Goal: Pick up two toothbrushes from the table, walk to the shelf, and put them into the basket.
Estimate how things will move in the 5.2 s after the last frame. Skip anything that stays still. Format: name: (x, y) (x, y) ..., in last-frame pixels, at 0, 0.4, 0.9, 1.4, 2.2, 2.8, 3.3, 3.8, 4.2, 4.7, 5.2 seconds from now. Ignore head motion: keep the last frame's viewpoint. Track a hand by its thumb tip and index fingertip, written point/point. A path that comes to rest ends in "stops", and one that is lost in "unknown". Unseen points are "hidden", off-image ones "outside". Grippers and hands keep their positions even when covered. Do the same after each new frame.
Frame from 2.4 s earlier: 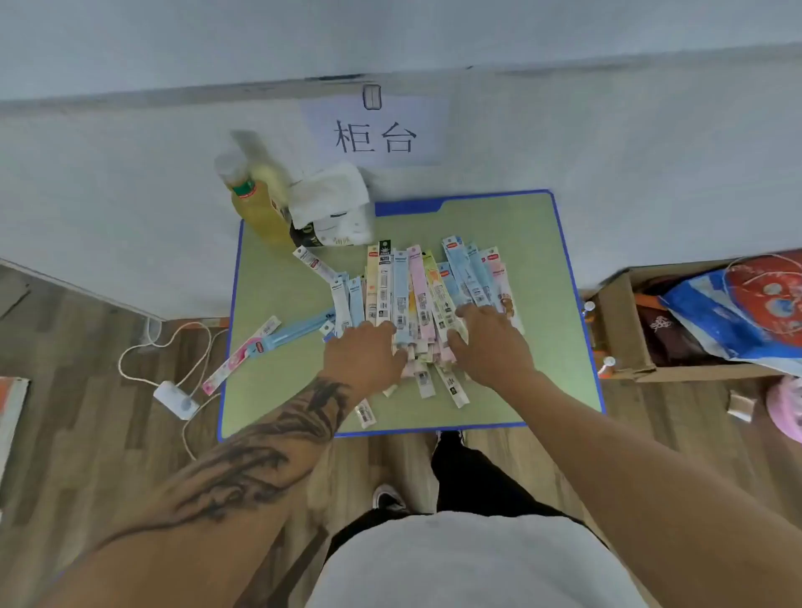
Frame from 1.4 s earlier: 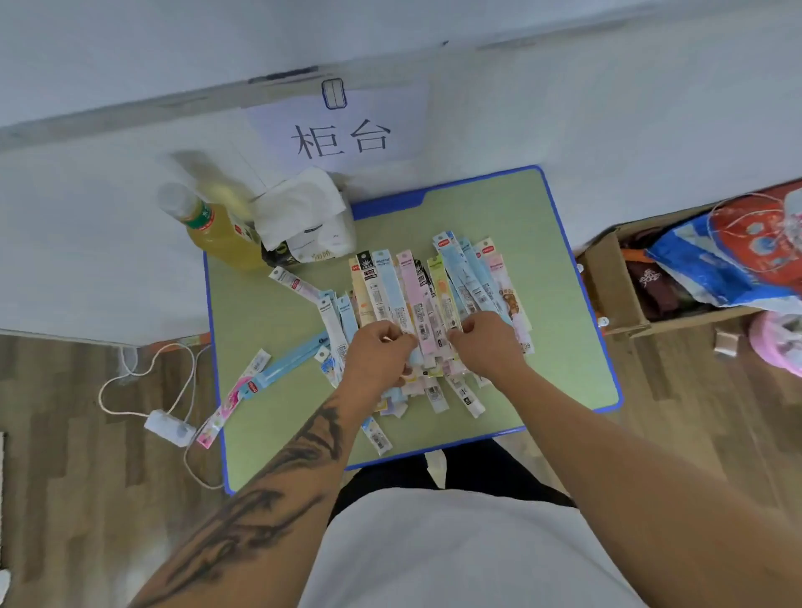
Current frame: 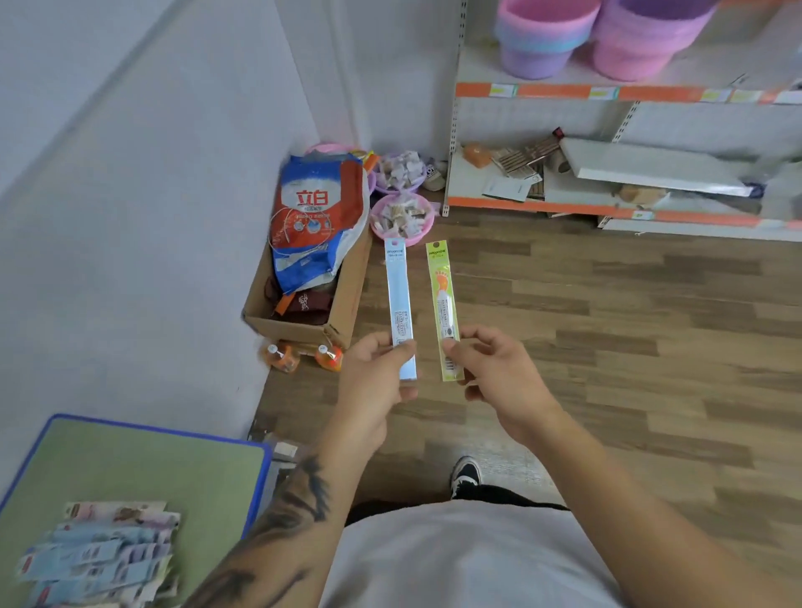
pale blue toothbrush pack: (400, 308) (522, 225) (551, 77) (548, 3) outside outside outside outside outside outside outside
green and orange toothbrush pack: (444, 310) (558, 232) (588, 75) outside outside outside outside outside outside outside outside
left hand: (410, 341)/(409, 336) (525, 256)/(524, 256) (552, 114)/(553, 110) (547, 36)/(547, 31) outside outside outside outside outside outside outside
right hand: (443, 340)/(447, 340) (548, 266)/(547, 270) (578, 108)/(583, 110) (573, 21)/(571, 25) outside outside outside outside outside outside outside

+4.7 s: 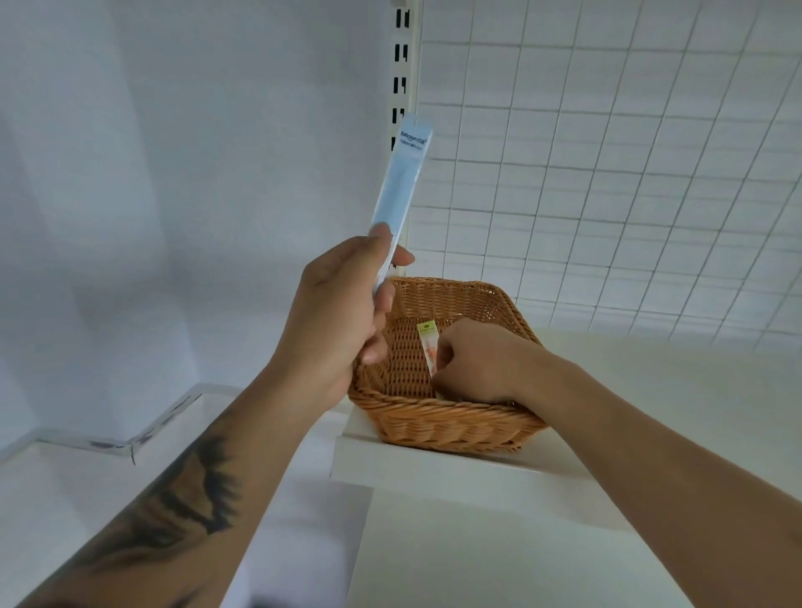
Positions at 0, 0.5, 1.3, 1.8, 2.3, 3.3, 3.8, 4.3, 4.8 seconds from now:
pale blue toothbrush pack: (393, 216) (425, 232) (404, 359) (400, 375) (415, 384) hidden hidden hidden hidden
left hand: (377, 229)/(411, 260) (406, 259)/(427, 271) (430, 408)/(385, 325) (419, 421)/(385, 349) (385, 505)/(334, 397) unknown
right hand: (441, 374)/(445, 383) (427, 232)/(432, 235) (413, 359)/(410, 367) (407, 358)/(401, 363) (415, 437)/(417, 394) unknown

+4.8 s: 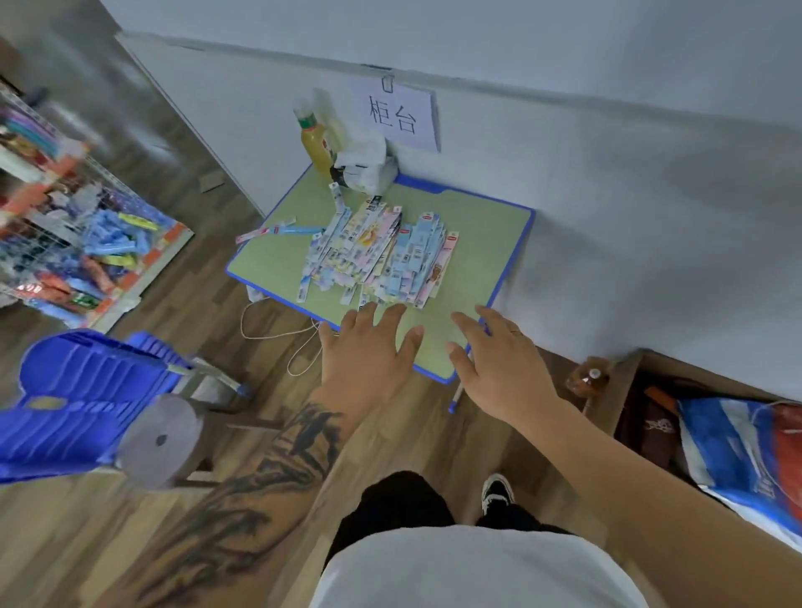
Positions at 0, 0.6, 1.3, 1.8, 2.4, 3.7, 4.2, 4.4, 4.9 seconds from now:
blue toothbrush pack with red logo: hidden (406, 226) (409, 223) (411, 216) (422, 226) outside hidden hidden hidden
black and white toothbrush pack: hidden hidden (386, 239) (387, 236) (403, 254) outside hidden hidden hidden
left hand: (418, 326)/(401, 303) (383, 268)/(381, 262) (381, 245)/(370, 251) (381, 239)/(376, 242) (401, 259)/(396, 249) outside unknown
right hand: (451, 344)/(456, 314) (396, 282)/(413, 277) (410, 252)/(417, 263) (415, 246)/(417, 255) (415, 267)/(419, 272) outside unknown

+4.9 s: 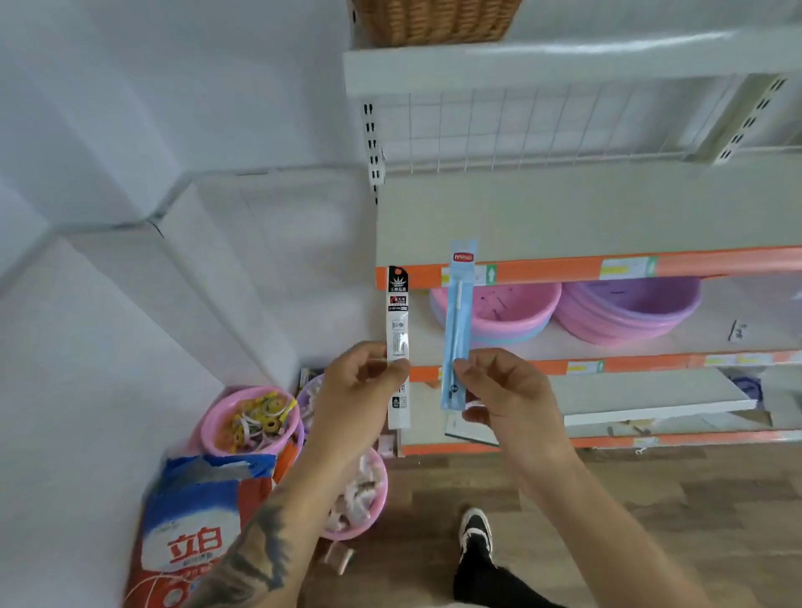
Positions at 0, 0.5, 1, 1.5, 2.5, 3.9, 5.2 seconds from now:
blue toothbrush pack with red logo: (459, 325) (494, 56) outside outside hidden outside hidden
black and white toothbrush pack: (399, 347) (445, 130) outside outside outside outside hidden
left hand: (404, 360)/(407, 352) (464, 142)/(475, 132) outside outside outside (391, 122)/(375, 66) outside
right hand: (460, 364)/(454, 372) (506, 121)/(500, 126) outside outside/(384, 5) outside outside outside

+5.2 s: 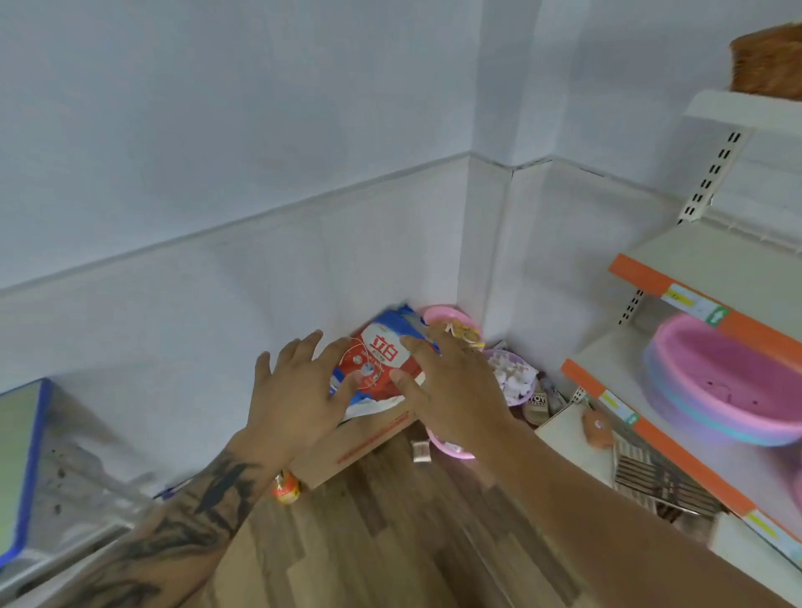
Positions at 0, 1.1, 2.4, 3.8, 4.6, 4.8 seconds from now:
left hand: (362, 372)/(346, 339) outside outside outside outside outside
right hand: (395, 370)/(406, 339) outside outside outside outside outside

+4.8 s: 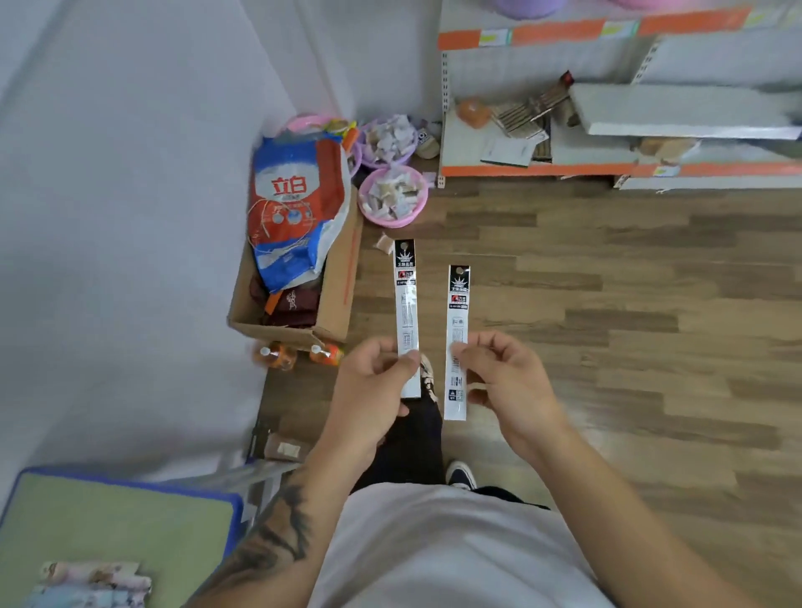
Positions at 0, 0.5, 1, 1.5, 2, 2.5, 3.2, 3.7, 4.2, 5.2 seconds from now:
black and white toothbrush pack: (407, 318) (456, 92) outside outside outside outside outside outside outside outside
black and white toothbrush pack: (457, 342) (496, 129) (514, 32) outside outside outside outside outside hidden hidden
left hand: (412, 351)/(413, 345) (461, 131)/(459, 134) (486, 22)/(486, 22) outside outside outside outside outside outside outside
right hand: (454, 348)/(454, 350) (496, 139)/(496, 145) (516, 48)/(514, 48) outside outside outside outside outside outside outside

